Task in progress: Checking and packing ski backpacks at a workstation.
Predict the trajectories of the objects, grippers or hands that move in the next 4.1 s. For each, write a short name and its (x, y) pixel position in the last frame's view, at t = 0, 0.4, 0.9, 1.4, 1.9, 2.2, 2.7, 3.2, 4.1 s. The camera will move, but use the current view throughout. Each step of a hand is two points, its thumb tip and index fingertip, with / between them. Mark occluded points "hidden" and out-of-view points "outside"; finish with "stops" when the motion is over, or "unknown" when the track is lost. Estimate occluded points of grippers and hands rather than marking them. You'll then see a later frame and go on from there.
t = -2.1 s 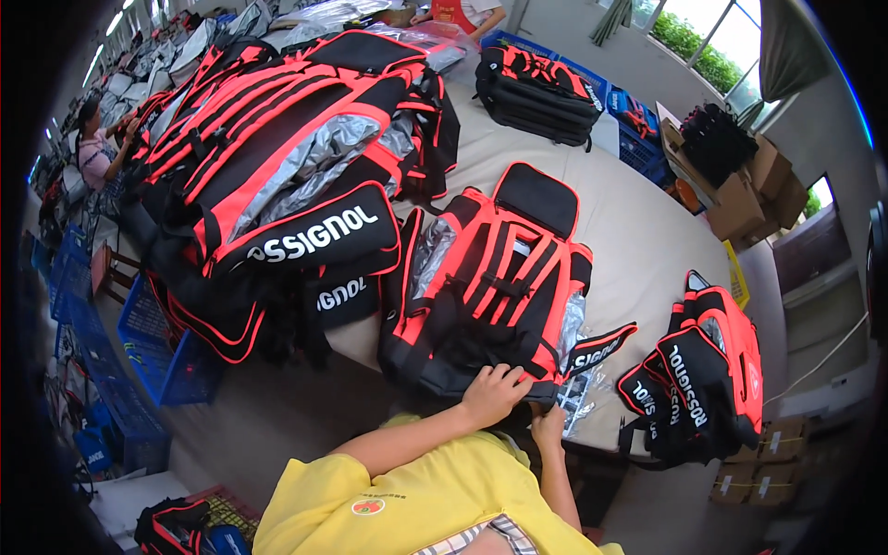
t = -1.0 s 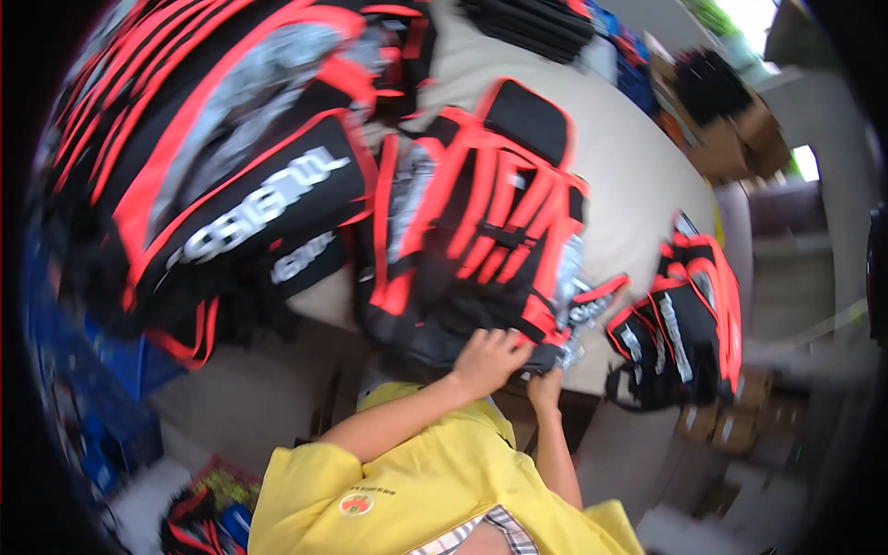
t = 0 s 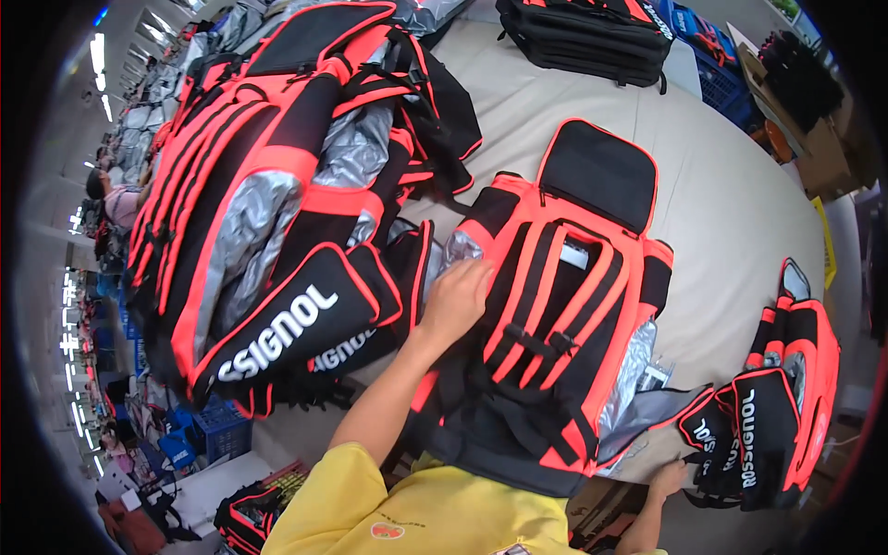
neon red and black Rossignol ski backpack: (544, 322) (548, 311) (550, 305) (553, 318) (582, 363) (682, 416) (587, 365) (590, 360) (582, 302)
small black thread snips: (688, 459) (717, 464) (663, 461) (658, 470) (664, 455) stops
left hand: (483, 278)/(488, 268) (507, 254)/(504, 236) (509, 233)/(507, 233) (482, 276)/(480, 268) (546, 424)/(547, 406) (641, 457)/(651, 404) (476, 414)/(482, 410) (489, 392)/(483, 364) (489, 309)/(474, 281)
right hand: (676, 464)/(678, 464) (715, 469)/(713, 468) (650, 469)/(650, 468) (651, 468)/(664, 464) (609, 471)/(623, 462) (550, 504)/(616, 450) (616, 474)/(630, 449) (642, 432)/(662, 420) (647, 387)/(661, 376)

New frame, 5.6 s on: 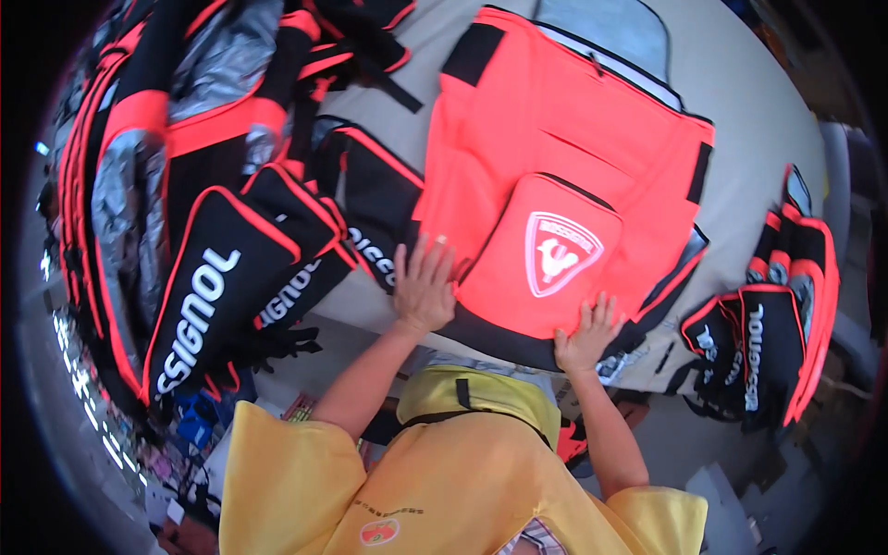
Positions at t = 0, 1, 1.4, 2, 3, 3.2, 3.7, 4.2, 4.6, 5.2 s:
neon red and black Rossignol ski backpack: (562, 194) (561, 228) (557, 216) (557, 226) (562, 208) (561, 194) (554, 199) (552, 233) (560, 253) (551, 229)
left hand: (451, 285)/(450, 247) (450, 264)/(448, 234) (448, 251)/(443, 225) (469, 276)/(457, 272) (502, 295)/(491, 292) (500, 359)/(478, 354) (492, 327)/(465, 344) (459, 302)/(457, 302) (452, 324)/(444, 312) (519, 299)/(524, 283)
right hand: (556, 326)/(587, 296) (516, 409)/(513, 396) (511, 391)/(514, 379) (522, 368)/(513, 358) (542, 289)/(550, 284) (544, 218)/(550, 213) (513, 163)/(522, 160) (514, 393)/(511, 389) (502, 369)/(503, 370) (499, 378)/(497, 375)

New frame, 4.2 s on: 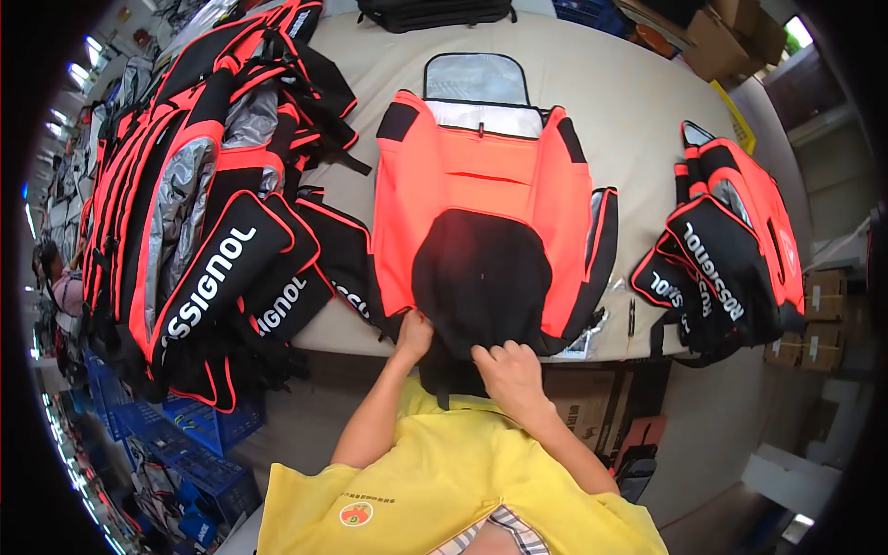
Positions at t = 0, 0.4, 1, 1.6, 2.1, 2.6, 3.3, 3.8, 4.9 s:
neon red and black Rossignol ski backpack: (483, 229) (491, 237) (483, 228) (487, 231) (489, 235) (485, 222) (470, 204) (484, 218) (489, 237)
left hand: (428, 314)/(428, 319) (415, 296)/(408, 289) (472, 288)/(472, 272) (384, 305)/(378, 306) (420, 318)/(416, 315) (465, 224)/(463, 214) (469, 273)/(469, 267) (496, 284)/(496, 272) (432, 381)/(430, 375)
right hand: (485, 361)/(481, 356) (473, 353)/(474, 352) (472, 361)/(469, 358) (470, 357)/(467, 352) (463, 353)/(466, 344) (471, 356)/(476, 345) (474, 253)/(480, 234) (490, 242)/(498, 222) (533, 379)/(527, 370)

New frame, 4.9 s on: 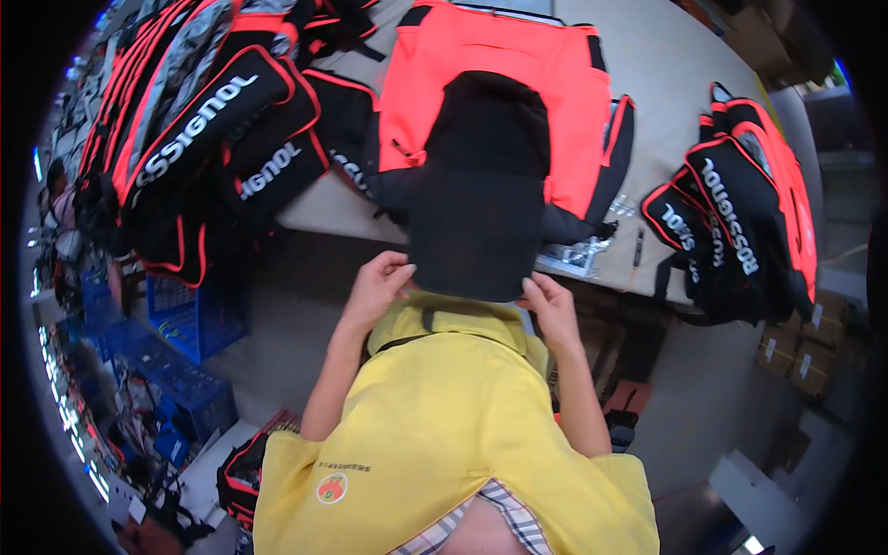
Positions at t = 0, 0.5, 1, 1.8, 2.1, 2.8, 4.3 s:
neon red and black Rossignol ski backpack: (493, 118) (502, 114) (489, 79) (486, 100) (489, 112) (491, 101) (496, 108)
left hand: (413, 268)/(412, 263) (431, 279)/(436, 280) (461, 92)/(457, 80) (454, 111)/(451, 79) (433, 103)/(434, 79) (475, 92)/(468, 60) (538, 80)/(524, 77)
right hand: (525, 281)/(521, 274) (525, 292)/(520, 292) (539, 117)/(535, 112) (514, 127)/(542, 100) (573, 133)/(573, 129) (518, 108)/(543, 84) (503, 49)/(517, 51)

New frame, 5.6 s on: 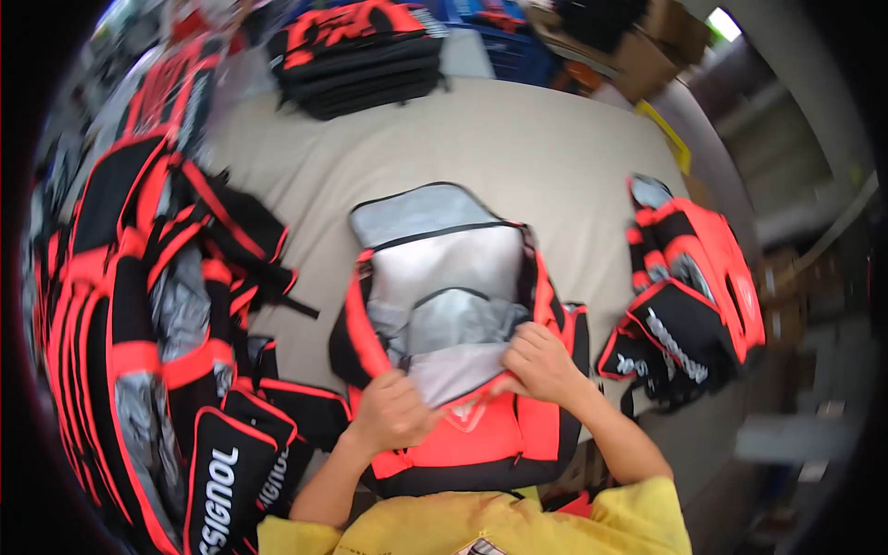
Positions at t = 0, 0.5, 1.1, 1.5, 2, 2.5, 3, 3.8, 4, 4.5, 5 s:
neon red and black Rossignol ski backpack: (458, 361) (464, 378) (460, 380) (453, 367) (440, 347) (461, 400) (463, 427) (467, 421) (468, 407) (469, 364) (461, 372)
left hand: (439, 412)/(413, 421) (414, 404)/(400, 420) (423, 416)/(409, 429) (417, 379)/(401, 391) (416, 355)/(396, 366) (414, 463)/(406, 449) (404, 494)/(408, 475) (400, 486)/(406, 468) (389, 469)/(384, 454) (436, 430)/(426, 405) (430, 460)/(415, 438)
right hand: (491, 394)/(517, 365) (432, 448)/(454, 434) (447, 446)/(469, 434) (477, 384)/(492, 374) (526, 340)/(534, 326) (545, 431)/(537, 422) (537, 461)/(529, 448) (536, 457)/(532, 446) (519, 466)/(521, 450) (507, 478)/(508, 465) (511, 465)/(508, 459)

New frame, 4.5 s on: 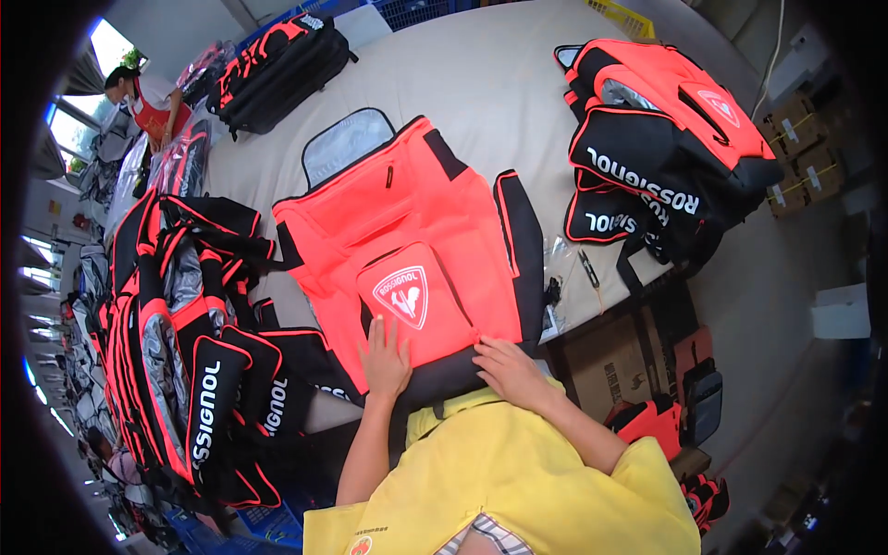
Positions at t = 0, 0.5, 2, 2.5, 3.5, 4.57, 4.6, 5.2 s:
neon red and black Rossignol ski backpack: (409, 264) (403, 273) (399, 264) (401, 266) (405, 264) (377, 266) (368, 265) (381, 259)
left hand: (408, 340)/(392, 317) (412, 373)/(387, 350) (397, 371)/(355, 375) (414, 373)/(396, 364) (476, 383)/(489, 357) (286, 303)/(297, 310) (267, 297)/(281, 302) (312, 316)/(315, 328)
right hand: (482, 376)/(479, 361) (487, 362)/(482, 356) (365, 271)/(376, 263) (479, 289)/(490, 279) (419, 220)/(426, 217) (512, 232)/(514, 225) (512, 218)/(512, 211) (501, 249)/(520, 241)

